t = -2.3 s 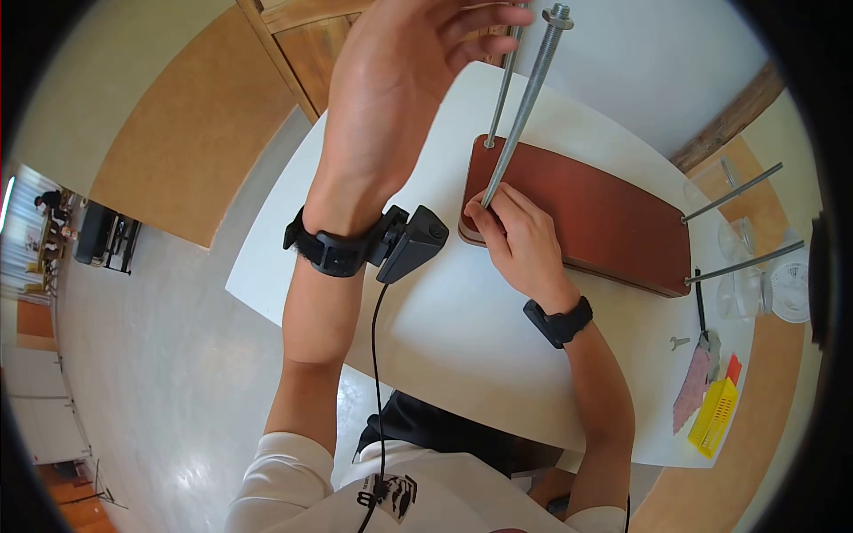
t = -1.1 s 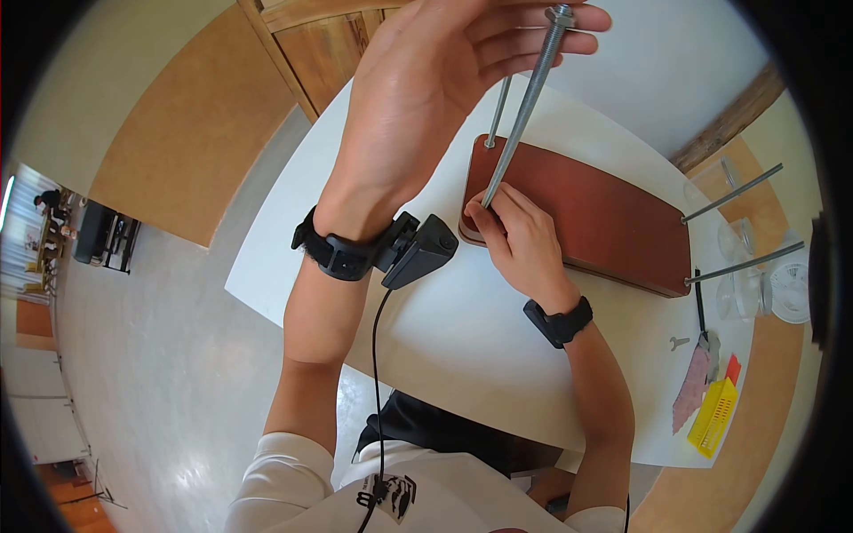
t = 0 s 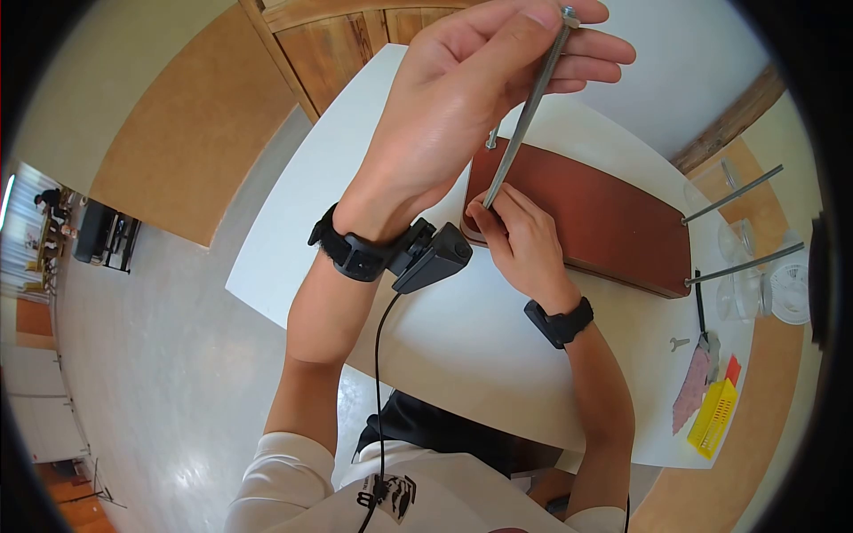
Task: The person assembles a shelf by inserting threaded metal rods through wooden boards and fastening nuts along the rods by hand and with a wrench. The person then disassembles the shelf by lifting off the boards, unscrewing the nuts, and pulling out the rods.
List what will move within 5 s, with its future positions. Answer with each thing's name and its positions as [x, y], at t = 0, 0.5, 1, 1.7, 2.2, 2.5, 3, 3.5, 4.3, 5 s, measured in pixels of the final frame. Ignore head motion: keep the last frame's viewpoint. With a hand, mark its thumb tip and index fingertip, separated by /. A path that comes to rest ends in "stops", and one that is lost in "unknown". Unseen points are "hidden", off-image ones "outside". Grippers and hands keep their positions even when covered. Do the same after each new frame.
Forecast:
left hand: [552, 5]/[591, 10] outside outside [532, 8]/outside [558, 31]/outside [538, 6]/outside [574, 19]/outside [539, 0]/outside [544, 7]/outside [555, 23]/outside

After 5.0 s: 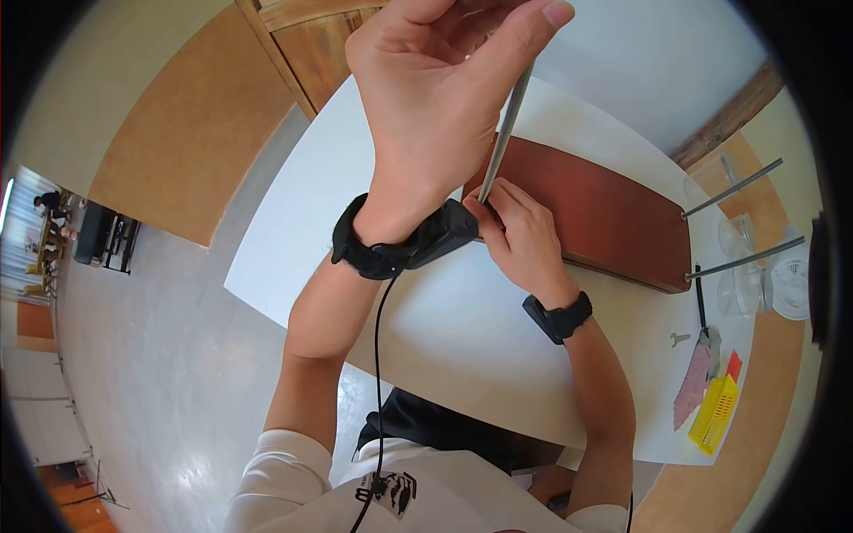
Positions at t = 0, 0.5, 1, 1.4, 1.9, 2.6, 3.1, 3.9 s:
left hand: [543, 12]/outside [532, 5]/outside [579, 12]/outside [586, 28]/[542, 10] [593, 32]/[510, 6] [612, 18]/[532, 4] [603, 29]/[577, 25] [584, 11]/outside
right hand: [472, 199]/[482, 206] [478, 204]/[490, 212] [487, 209]/[493, 214] stops

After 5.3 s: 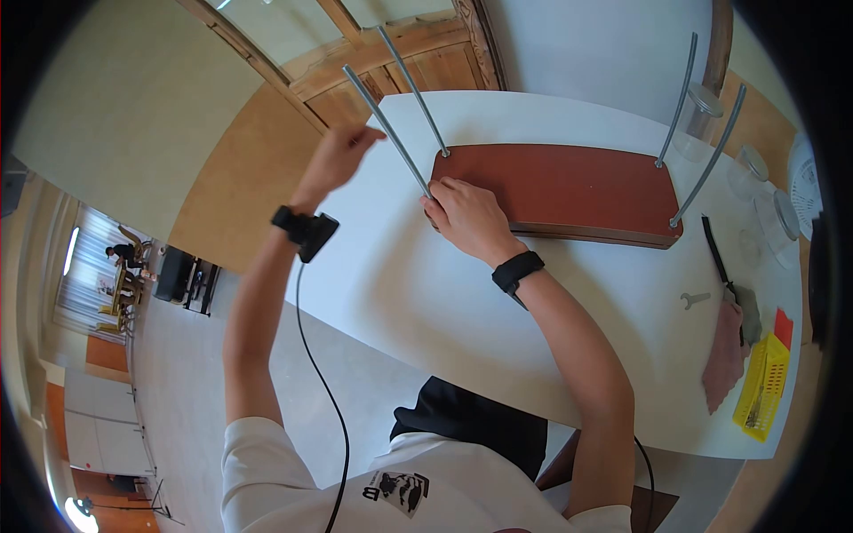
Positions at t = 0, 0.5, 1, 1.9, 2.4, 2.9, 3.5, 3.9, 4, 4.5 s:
left hand: [374, 134]/[379, 138] [414, 175]/[413, 172] [405, 169]/[404, 176] [442, 153]/[429, 145] [438, 156]/[442, 149] [441, 160]/[436, 149] [443, 161]/[435, 148] [435, 155]/[431, 151] [441, 158]/[433, 154] [442, 155]/[435, 147]
right hand: [428, 201]/[438, 201] [425, 198]/[441, 201] [424, 198]/[437, 199] [413, 195]/[423, 197] stops

